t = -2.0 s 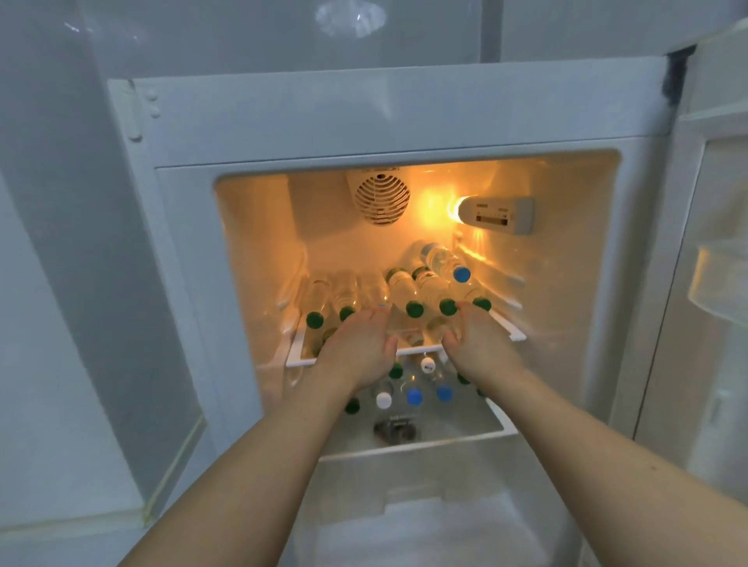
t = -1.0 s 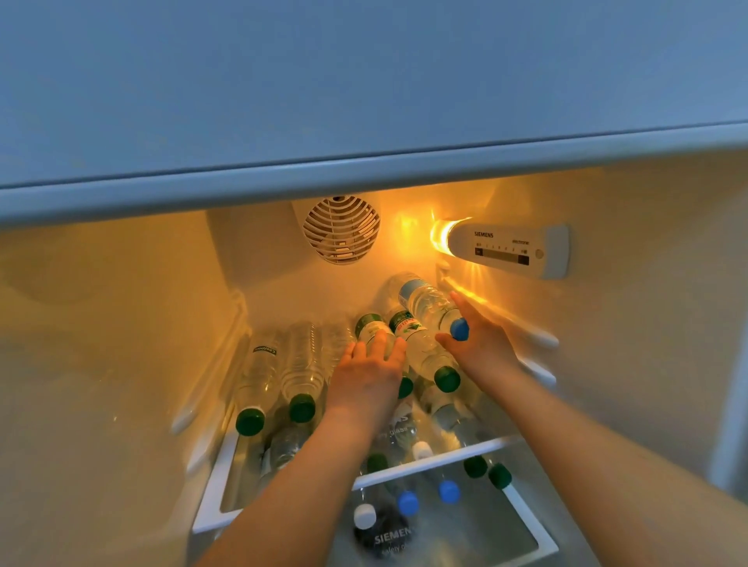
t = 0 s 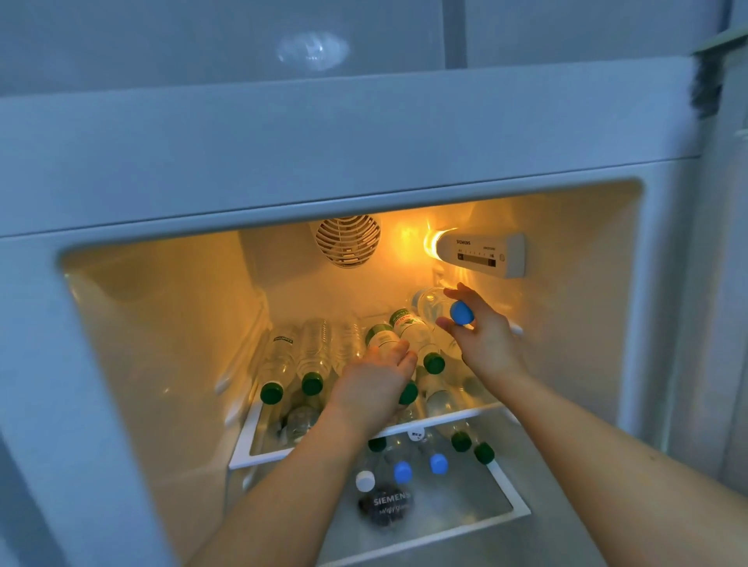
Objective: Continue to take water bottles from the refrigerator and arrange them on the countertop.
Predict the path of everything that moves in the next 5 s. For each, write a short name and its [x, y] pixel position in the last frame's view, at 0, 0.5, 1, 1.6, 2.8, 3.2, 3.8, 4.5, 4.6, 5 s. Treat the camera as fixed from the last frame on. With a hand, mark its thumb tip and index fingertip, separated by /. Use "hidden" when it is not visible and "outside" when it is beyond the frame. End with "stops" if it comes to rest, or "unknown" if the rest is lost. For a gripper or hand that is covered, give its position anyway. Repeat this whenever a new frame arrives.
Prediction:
green-capped water bottle with green and white label: [389, 354] [369, 345] [303, 415] outside hidden hidden hidden hidden hidden hidden
blue-capped water bottle with blue label: [439, 307] [425, 291] [403, 354] outside hidden hidden hidden hidden hidden hidden
left hand: [394, 392]/[413, 343] [402, 376]/[394, 315] [326, 407]/[277, 451] outside unknown
right hand: [440, 317]/[444, 291] [429, 291]/[439, 264] [410, 333]/[430, 305] outside unknown

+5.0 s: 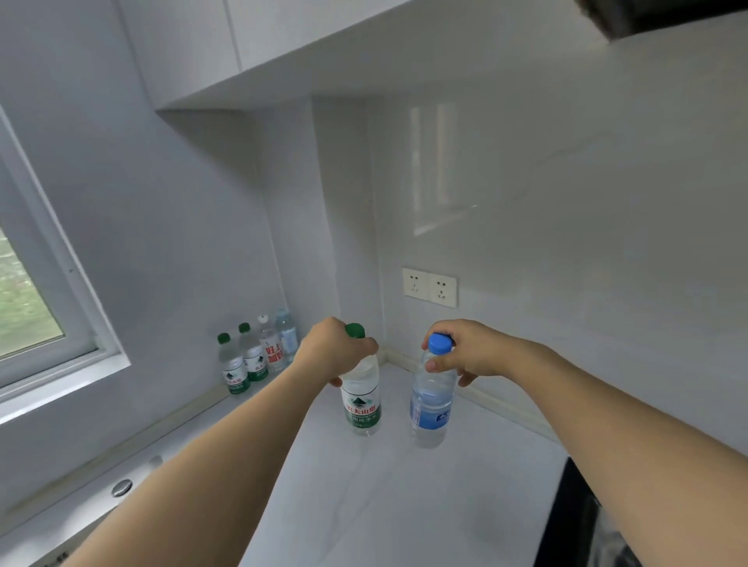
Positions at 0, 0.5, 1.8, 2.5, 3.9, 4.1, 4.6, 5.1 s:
green-capped water bottle with green and white label: [361, 385] [289, 372] [188, 399] [185, 390] [184, 387] [184, 387] hidden hidden
blue-capped water bottle with blue label: [432, 393] [359, 386] [237, 405] [236, 398] [221, 392] [221, 392] [221, 392] hidden
left hand: [376, 341]/[354, 351] [296, 334]/[282, 341] [189, 374]/[181, 381] [186, 366]/[177, 365] [263, 320]/[266, 309] [303, 325]/[306, 312] [402, 344]/[407, 327] [569, 414]/[577, 381]
right hand: [426, 365]/[428, 353] [332, 348]/[333, 339] [196, 366]/[198, 358] [194, 362]/[196, 353] [291, 326]/[302, 309] [327, 333]/[340, 315] [433, 369]/[455, 347] [629, 486]/[677, 453]

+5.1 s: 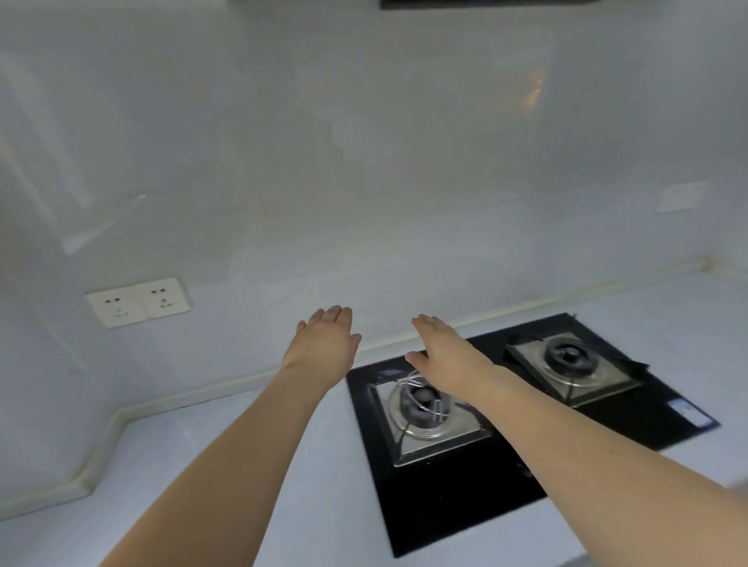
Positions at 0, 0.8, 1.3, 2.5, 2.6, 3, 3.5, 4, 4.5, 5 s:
left hand: [355, 330]/[345, 304] outside outside outside outside outside outside outside outside outside
right hand: [408, 349]/[414, 312] outside outside outside outside outside outside outside outside outside

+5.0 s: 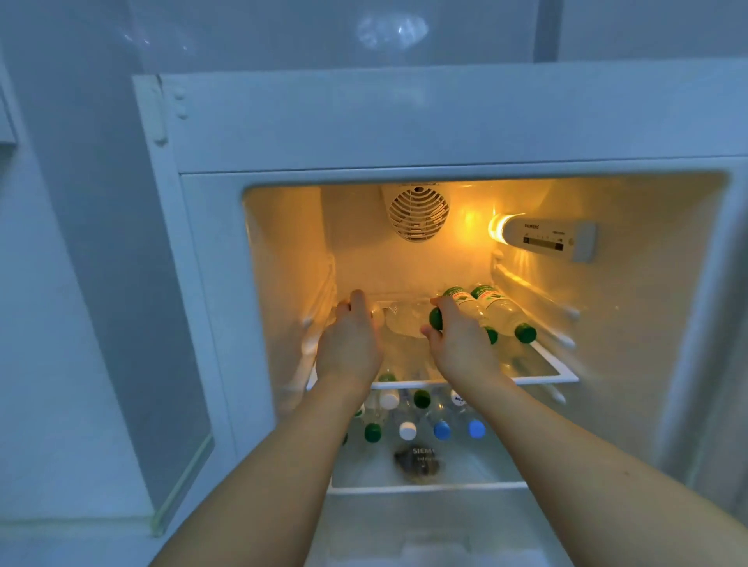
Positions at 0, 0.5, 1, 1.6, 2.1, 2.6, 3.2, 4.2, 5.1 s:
clear green-capped bottle with small logo: [368, 321] [357, 361] outside outside hidden hidden hidden hidden hidden
clear ribbed green-capped bottle: [411, 319] [443, 354] outside outside hidden hidden hidden hidden hidden
left hand: [369, 319]/[359, 296] [346, 294]/[314, 291] [91, 509]/[64, 505] unknown
right hand: [426, 321]/[432, 299] [453, 325]/[468, 297] outside/[336, 527] outside unknown

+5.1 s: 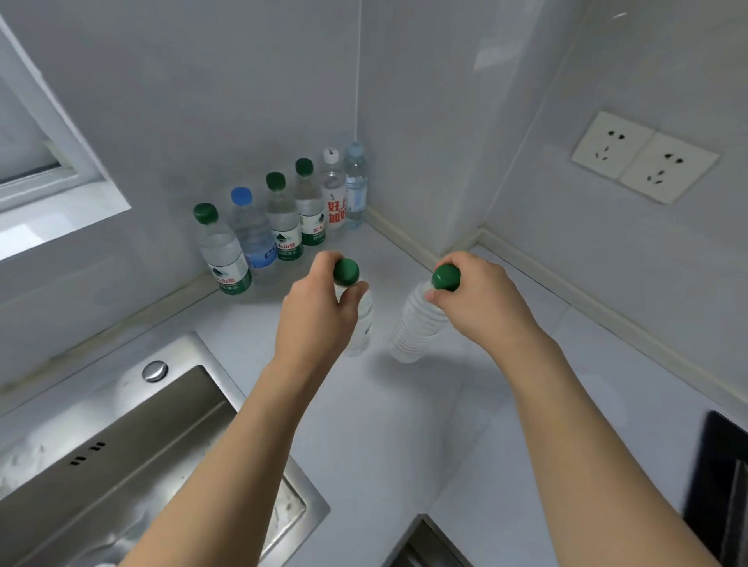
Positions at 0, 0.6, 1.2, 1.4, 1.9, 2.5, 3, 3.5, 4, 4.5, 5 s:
clear green-capped bottle with small logo: [358, 316] [348, 260] [359, 225] [361, 218] [358, 209] [354, 208] [353, 206] [353, 206] hidden hidden hidden
clear ribbed green-capped bottle: [422, 318] [389, 255] [383, 210] [382, 206] [377, 199] [378, 197] [377, 199] [377, 199] hidden hidden hidden
left hand: [363, 277]/[343, 264] [350, 225]/[336, 212] [364, 194]/[353, 186] [365, 188]/[355, 175] [365, 181]/[353, 169] [364, 182]/[349, 166] [368, 202]/[357, 181] [424, 288]/[420, 258] [705, 457]/[708, 415] outside unknown
right hand: [430, 288]/[436, 274] [394, 226]/[397, 213] [388, 183]/[388, 173] [384, 178]/[384, 169] [377, 172]/[376, 159] [375, 174]/[382, 163] [408, 216]/[421, 200] [476, 328]/[498, 304] outside outside unknown

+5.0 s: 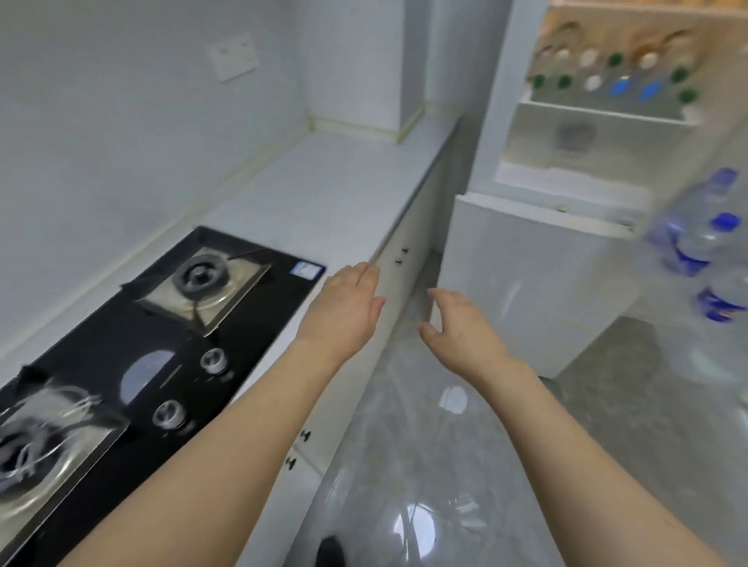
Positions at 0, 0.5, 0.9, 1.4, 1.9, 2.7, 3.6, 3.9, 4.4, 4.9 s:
left hand: [381, 294]/[374, 265] [501, 214]/[500, 192] [529, 110]/[533, 88] [590, 64]/[593, 47] outside outside outside outside outside outside
right hand: [422, 321]/[431, 289] [527, 246]/[544, 224] [555, 146]/[576, 127] [623, 82]/[646, 64] outside outside outside outside outside outside

